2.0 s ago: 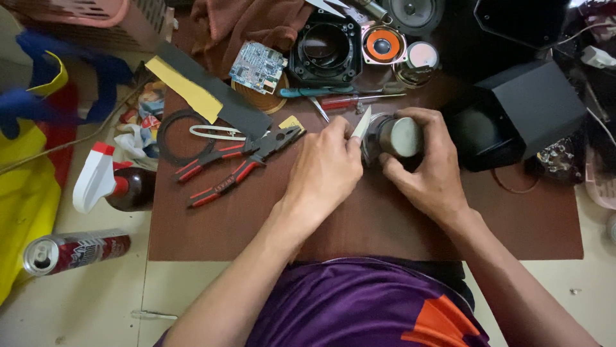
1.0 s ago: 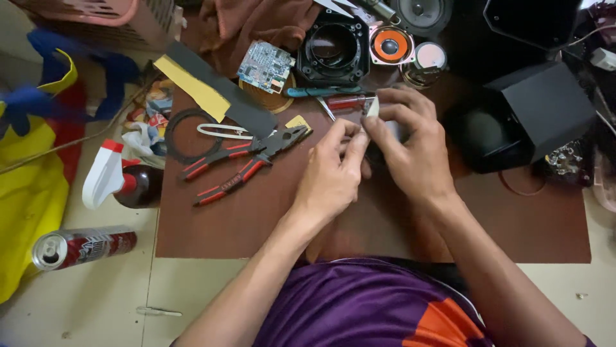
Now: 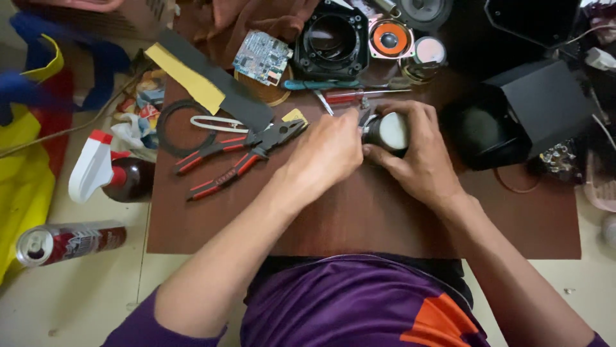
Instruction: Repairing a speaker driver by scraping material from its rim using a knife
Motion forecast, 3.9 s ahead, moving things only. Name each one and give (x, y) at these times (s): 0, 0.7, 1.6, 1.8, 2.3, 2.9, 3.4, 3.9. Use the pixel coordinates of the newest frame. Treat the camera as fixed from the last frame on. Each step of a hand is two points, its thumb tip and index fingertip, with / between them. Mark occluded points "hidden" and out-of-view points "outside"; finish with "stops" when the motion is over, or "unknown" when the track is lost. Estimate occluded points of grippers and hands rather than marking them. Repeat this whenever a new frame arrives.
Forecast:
wooden-handled knife: (363, 120) (349, 92) (292, 109) (293, 101) (297, 90) (306, 98) (322, 91) (363, 87)
speaker driver with silver magnet: (388, 132) (420, 119) (428, 122) (426, 122) (422, 124) (425, 124) (436, 117) (414, 114)
left hand: (355, 131)/(351, 135) (343, 103)/(345, 109) (403, 108)/(393, 110) (409, 96)/(394, 104) (396, 97)/(398, 103) (405, 102)/(410, 113) (425, 99)/(425, 111) (349, 90)/(353, 78)
right hand: (366, 151)/(386, 113) (379, 131)/(439, 103) (402, 128)/(442, 126) (393, 127)/(438, 127) (394, 129)/(437, 134) (403, 125)/(439, 134) (410, 113)/(440, 126) (381, 122)/(439, 104)

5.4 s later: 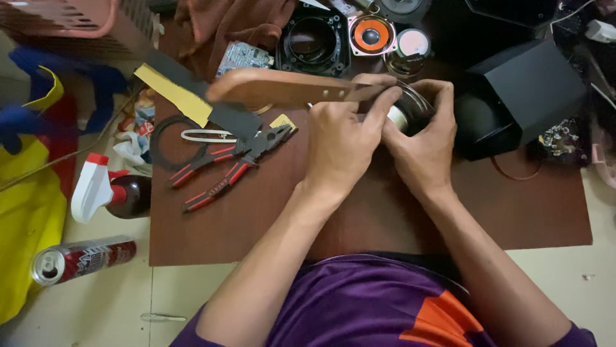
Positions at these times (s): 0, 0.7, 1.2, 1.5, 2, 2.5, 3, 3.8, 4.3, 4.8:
wooden-handled knife: (322, 92) (357, 111) (353, 100) (352, 98) (368, 109) (335, 110) (323, 83) (311, 54) (326, 34) (343, 31)
left hand: (395, 93)/(395, 87) (401, 93)/(397, 93) (399, 86)/(400, 89) (401, 86)/(399, 89) (402, 101)/(405, 94) (395, 88)/(397, 91) (393, 89)/(387, 93) (384, 78)/(380, 100) (386, 68)/(388, 70) (396, 70)/(398, 70)
right hand: (384, 113)/(411, 91) (383, 109)/(410, 94) (379, 113)/(412, 86) (381, 114)/(415, 86) (385, 116)/(414, 84) (381, 113)/(416, 89) (375, 114)/(416, 88) (380, 114)/(416, 99) (375, 113)/(418, 107) (380, 111)/(422, 108)

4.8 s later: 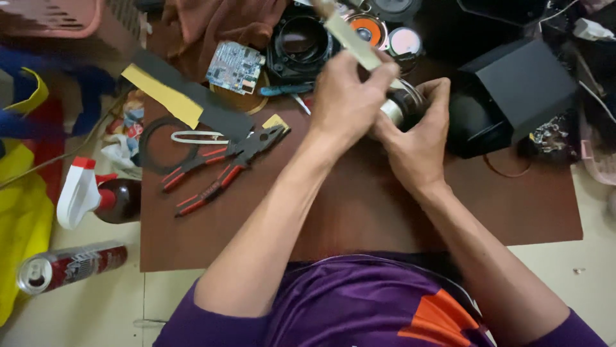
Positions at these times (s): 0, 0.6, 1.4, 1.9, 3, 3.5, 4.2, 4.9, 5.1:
wooden-handled knife: (337, 26) (328, 23) (333, 16) (328, 16) (319, 24) (343, 17) (362, 12) (350, 12) (364, 13)
left hand: (391, 67)/(393, 66) (381, 60)/(381, 58) (385, 58)/(382, 57) (379, 57)/(379, 58) (376, 57)/(377, 58) (391, 60)/(392, 59) (408, 63)/(388, 78) (400, 58)/(395, 60) (406, 58)/(398, 62)

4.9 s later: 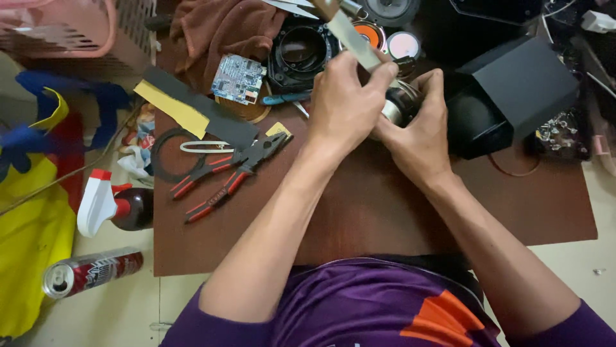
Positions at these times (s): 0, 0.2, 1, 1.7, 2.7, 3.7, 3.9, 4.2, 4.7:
wooden-handled knife: (341, 25) (354, 25) (360, 24) (345, 22) (362, 28) (366, 29) (333, 27) (345, 27) (289, 68)
speaker driver with silver magnet: (399, 103) (402, 104) (405, 103) (400, 102) (404, 102) (403, 102) (395, 102) (398, 105) (394, 115)
left hand: (390, 66)/(388, 67) (396, 66)/(391, 69) (399, 67)/(396, 68) (388, 63)/(381, 69) (397, 68)/(389, 74) (397, 71)/(394, 74) (379, 62)/(379, 60) (390, 68)/(375, 78) (359, 74)/(358, 72)
right hand: (372, 107)/(412, 98) (375, 109)/(415, 99) (378, 106)/(416, 99) (372, 109)/(414, 98) (374, 110)/(411, 98) (370, 111)/(409, 99) (368, 109)/(409, 97) (374, 111)/(409, 100) (373, 123)/(414, 97)

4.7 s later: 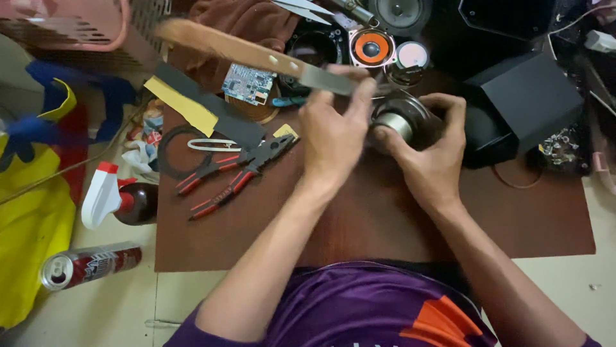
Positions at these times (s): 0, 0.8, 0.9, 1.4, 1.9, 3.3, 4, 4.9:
wooden-handled knife: (300, 71) (318, 144) (319, 144) (323, 170) (342, 173) (364, 117) stops
speaker driver with silver magnet: (400, 121) (400, 140) (403, 141) (401, 139) (395, 144) (391, 134) stops
left hand: (369, 81)/(368, 78) (377, 128)/(378, 118) (377, 132)/(381, 123) (366, 139)/(370, 134) (364, 146)/(368, 138) (358, 131)/(355, 134) (360, 133)/(357, 138) (359, 132)/(350, 136)
right hand: (379, 129)/(421, 105) (404, 127)/(398, 103) (409, 128)/(401, 104) (373, 159)/(399, 108) (371, 145)/(394, 122) (365, 150)/(399, 110) (371, 154)/(394, 117) (370, 154)/(396, 120)

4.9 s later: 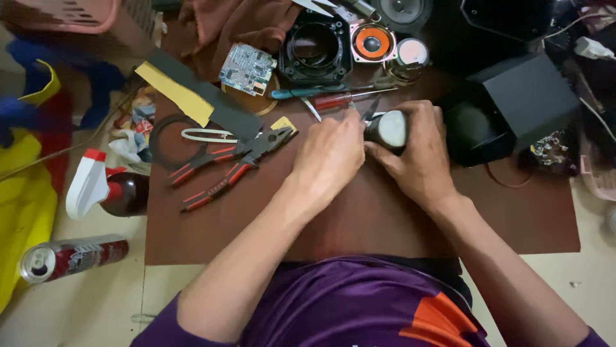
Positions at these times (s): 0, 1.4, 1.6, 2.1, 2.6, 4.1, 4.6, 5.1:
wooden-handled knife: (370, 114) (341, 107) (341, 105) (345, 112) (341, 107) (368, 116) stops
left hand: (360, 128)/(350, 132) (333, 118)/(344, 125) (335, 119)/(344, 126) (335, 120)/(339, 125) (334, 119)/(336, 133) (359, 129)/(350, 139) (357, 129)/(347, 140) (355, 130)/(344, 139)
right hand: (370, 150)/(398, 117) (367, 142)/(416, 118) (377, 145)/(402, 107) (365, 157)/(399, 121) (374, 138)/(414, 106) (371, 141)/(410, 120) stops

